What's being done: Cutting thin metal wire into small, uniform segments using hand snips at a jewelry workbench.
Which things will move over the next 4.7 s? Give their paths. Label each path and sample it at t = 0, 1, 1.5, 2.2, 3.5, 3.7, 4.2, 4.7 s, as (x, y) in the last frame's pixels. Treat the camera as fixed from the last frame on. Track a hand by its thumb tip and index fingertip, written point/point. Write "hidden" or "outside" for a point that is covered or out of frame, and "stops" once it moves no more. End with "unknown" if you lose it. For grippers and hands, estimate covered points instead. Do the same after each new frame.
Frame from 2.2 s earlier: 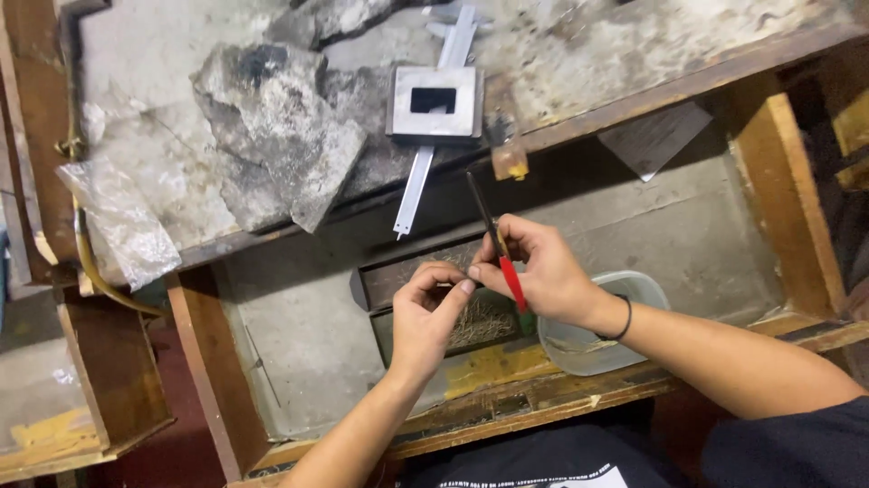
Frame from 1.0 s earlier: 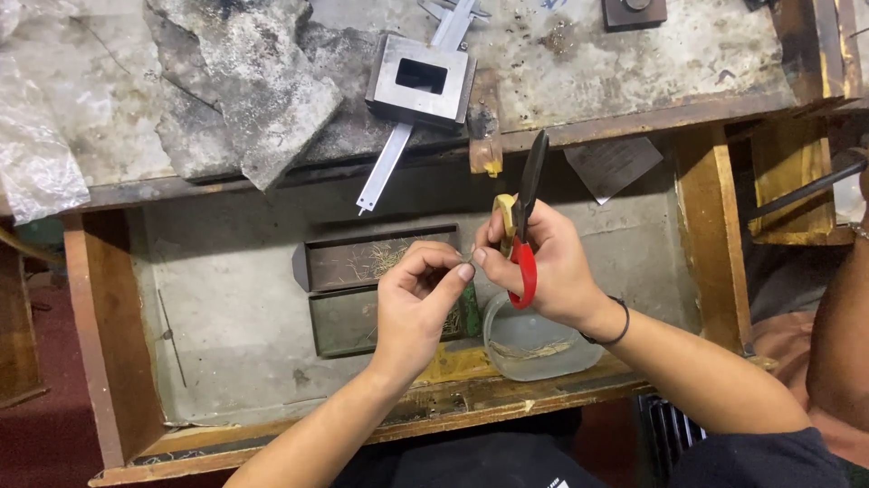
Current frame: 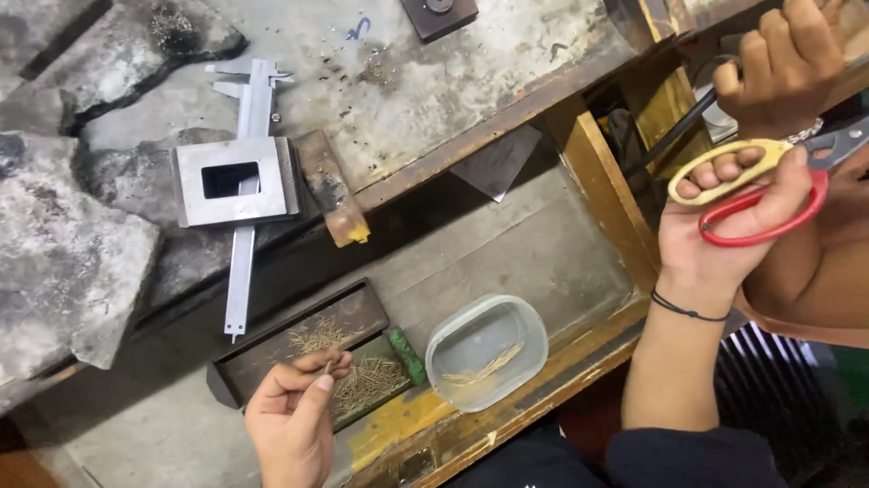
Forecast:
snips with red and yellow handles: (801, 163) (287, 341) (283, 354) (315, 319) (308, 329) (297, 338) (365, 351) (356, 348)
small bunch of thin gold wires: (329, 369) (261, 415) (267, 397) (276, 362) (267, 358) (256, 362) (255, 372) (255, 373)
left hand: (328, 379)/(316, 390) (264, 427)/(267, 429) (275, 407)/(273, 392) (271, 366)/(276, 357) (266, 365)/(268, 357) (256, 368)/(257, 360) (255, 380)/(259, 368) (255, 384)/(259, 374)
right hand: (799, 150)/(747, 159) (262, 407)/(279, 378) (266, 384)/(267, 371) (281, 354)/(294, 340) (272, 350)/(283, 340) (271, 359)/(277, 336) (358, 382)/(372, 354) (354, 375)/(367, 356)

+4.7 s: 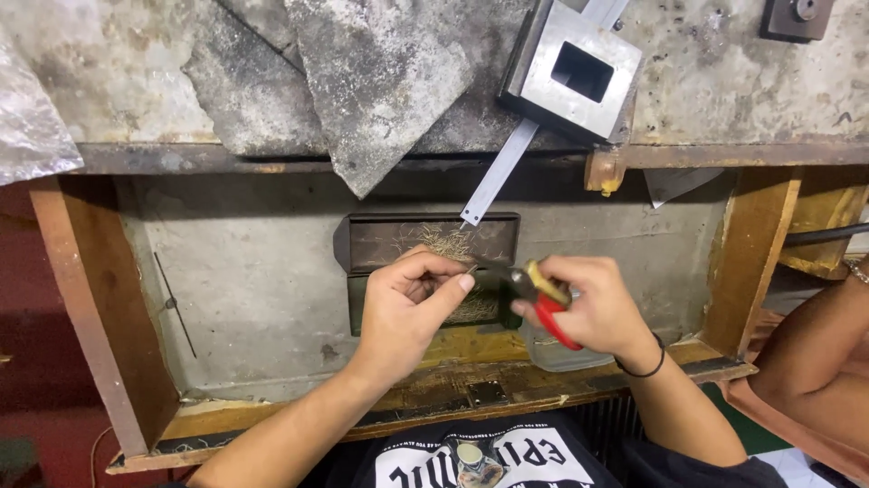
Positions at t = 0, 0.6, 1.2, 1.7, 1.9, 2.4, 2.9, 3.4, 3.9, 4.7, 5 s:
snips with red and yellow handles: (527, 285) (538, 228) (545, 221) (583, 212) (638, 217) (634, 222) (616, 230) (535, 280) (526, 276) (517, 269) (514, 271)
small bunch of thin gold wires: (470, 271) (469, 270) (468, 266) (458, 250) (461, 243) stops
left hand: (470, 281)/(470, 272) (469, 280)/(469, 272) (465, 273)/(463, 271) (455, 263)/(450, 269) (459, 255)/(453, 264) (460, 246)/(452, 252) (460, 243)/(455, 249) (461, 245)/(455, 248) (459, 248)/(453, 249) stops
right hand: (515, 307)/(535, 297) (477, 272)/(503, 256) (476, 254)/(502, 239) (515, 232)/(533, 220) (569, 230)/(587, 224) (571, 237)/(586, 232) (560, 247)/(576, 242) (531, 321)/(547, 303) (518, 314)/(525, 299) (507, 306)/(509, 289) (502, 303)/(516, 294)

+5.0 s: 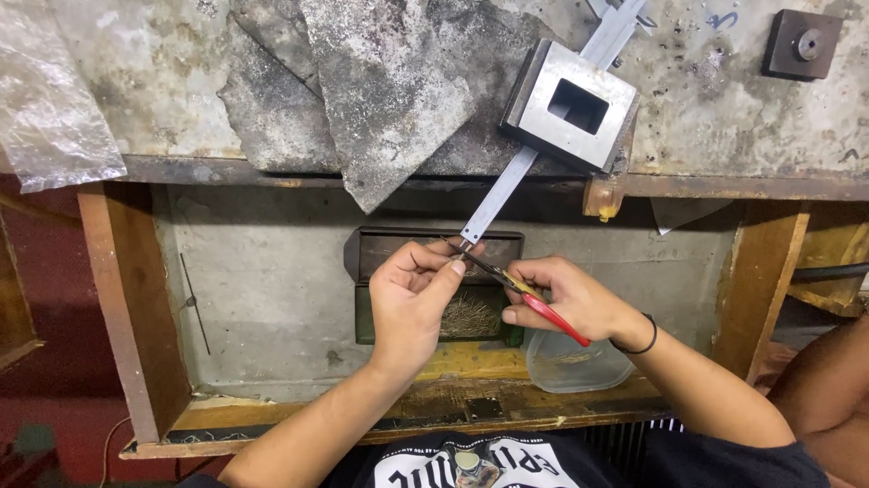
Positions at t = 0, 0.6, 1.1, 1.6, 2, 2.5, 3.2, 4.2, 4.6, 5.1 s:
snips with red and yellow handles: (516, 286) (503, 306) (500, 295) (562, 307) (589, 287) (594, 273) (607, 280) (606, 285) (616, 269) (622, 264)
small bunch of thin gold wires: (462, 252) (455, 281) (434, 290) hidden hidden hidden hidden hidden hidden hidden
left hand: (464, 265)/(456, 267) (458, 285)/(447, 292) (435, 297)/(429, 305) (455, 335)/(458, 317) (514, 366)/(515, 359) (561, 348)/(566, 348) (593, 369)/(596, 366) (585, 362)/(585, 361) (560, 342)/(569, 323) (554, 349)/(565, 329)
right hand: (502, 316)/(517, 309) (506, 331)/(525, 330) (503, 315)/(531, 320) (557, 329)/(608, 333) (593, 318)/(610, 298) (603, 301)/(616, 279) (616, 308)/(628, 286) (621, 310)/(632, 281) (628, 298)/(639, 273) (632, 294)/(645, 270)

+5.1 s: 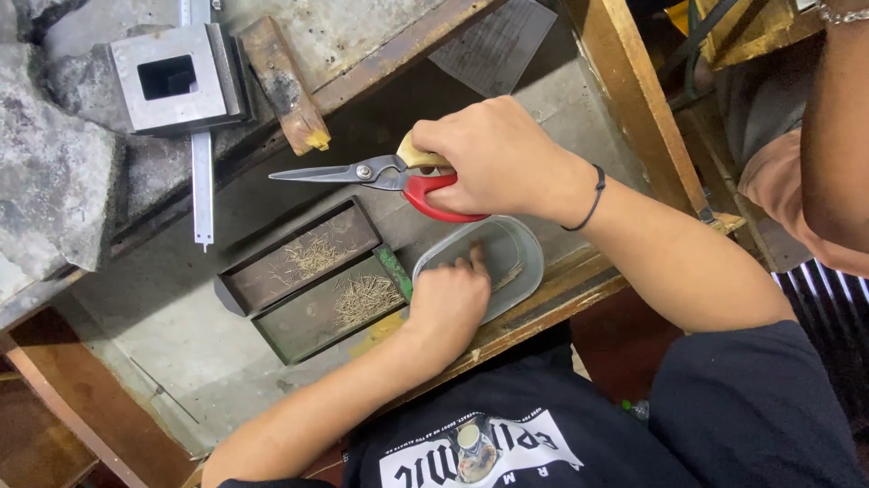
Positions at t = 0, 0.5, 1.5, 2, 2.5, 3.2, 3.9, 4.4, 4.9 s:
snips with red and yellow handles: (392, 172) (392, 173) (395, 163) (397, 165) (398, 161) (342, 296) (299, 322) (305, 324) (310, 317)
small bunch of thin gold wires: hidden hidden hidden hidden (494, 283) (315, 270) (264, 276) (267, 278) (268, 285)
left hand: (466, 283)/(472, 256) (474, 290)/(479, 282) (491, 287)/(488, 287) (470, 284)/(487, 261) (473, 300)/(476, 306) (304, 273)/(315, 262) (264, 282)/(279, 267) (261, 282)/(275, 268) (261, 285)/(273, 275)
right hand: (433, 193)/(425, 162) (439, 172)/(444, 164) (436, 170)/(454, 152) (444, 172)/(447, 153) (444, 170)/(451, 148) (314, 291)/(333, 277) (275, 317)/(271, 297) (278, 316)/(280, 295) (279, 307)/(280, 298)

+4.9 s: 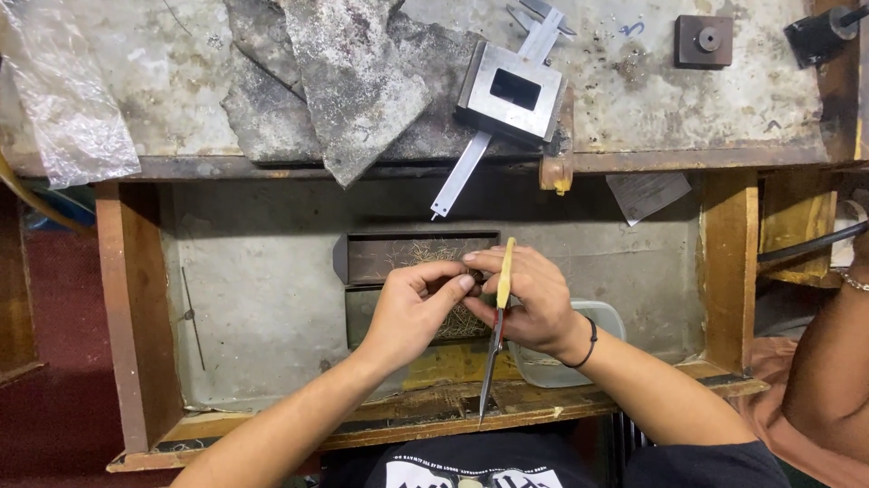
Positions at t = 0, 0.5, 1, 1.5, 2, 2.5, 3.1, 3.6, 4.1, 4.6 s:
snips with red and yellow handles: (500, 319) (504, 316) (494, 319) (487, 325) (488, 326) (490, 334) (490, 335) (498, 334) (485, 333) (497, 340)
left hand: (472, 272)/(483, 269) (464, 267)/(473, 262) (464, 272)/(475, 264) (467, 273)/(476, 266) (469, 280)/(476, 275) (472, 285)/(485, 284) (473, 289)/(481, 284) (469, 283)/(468, 272) (475, 282)/(482, 271) (480, 290)/(484, 278)
right hand: (461, 297)/(484, 291) (463, 297)/(487, 289) (462, 299)/(481, 288) (455, 302)/(476, 295) (458, 297)/(478, 292) (483, 306)/(481, 292) (482, 307)/(483, 291) (471, 304)/(489, 301) (460, 309)/(478, 312) (481, 322)/(496, 321)

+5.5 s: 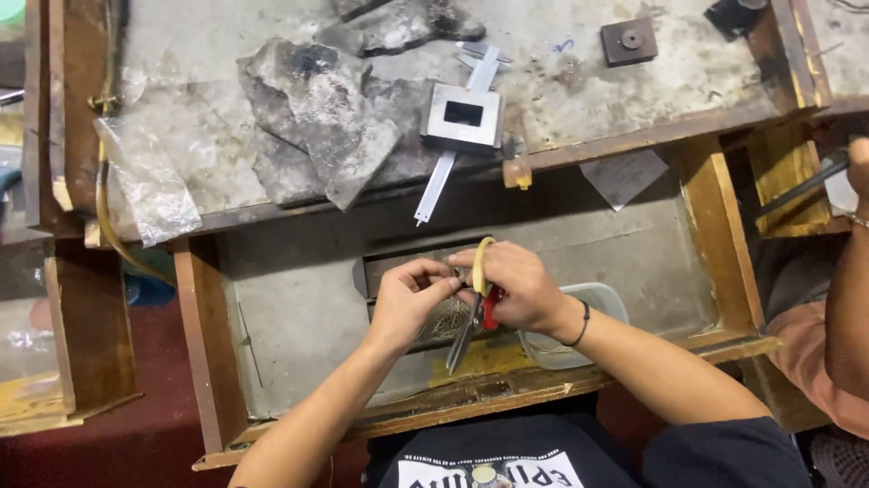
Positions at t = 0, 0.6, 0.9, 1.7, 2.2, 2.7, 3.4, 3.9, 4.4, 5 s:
snips with red and yellow handles: (477, 304) (478, 289) (489, 250) (479, 231) (469, 223) (480, 219) (519, 232) (514, 233) (527, 250) (516, 264)
small bunch of thin gold wires: (459, 277) (448, 266) (447, 266) (442, 269) (434, 260) (427, 252) (422, 233) stops
left hand: (458, 281)/(456, 274) (453, 273)/(451, 274) (446, 273)/(445, 273) (440, 275)/(442, 275) (434, 269)/(435, 274) (427, 263)/(424, 266) (421, 240)/(414, 247) stops
right hand: (454, 291)/(469, 288) (448, 277)/(464, 273) (454, 267)/(472, 249) (440, 258)/(457, 243) (436, 246)/(453, 236) (448, 242)/(458, 229) (491, 244)/(503, 233) (500, 250)/(510, 235) (517, 267)/(533, 247) (510, 286)/(521, 268)

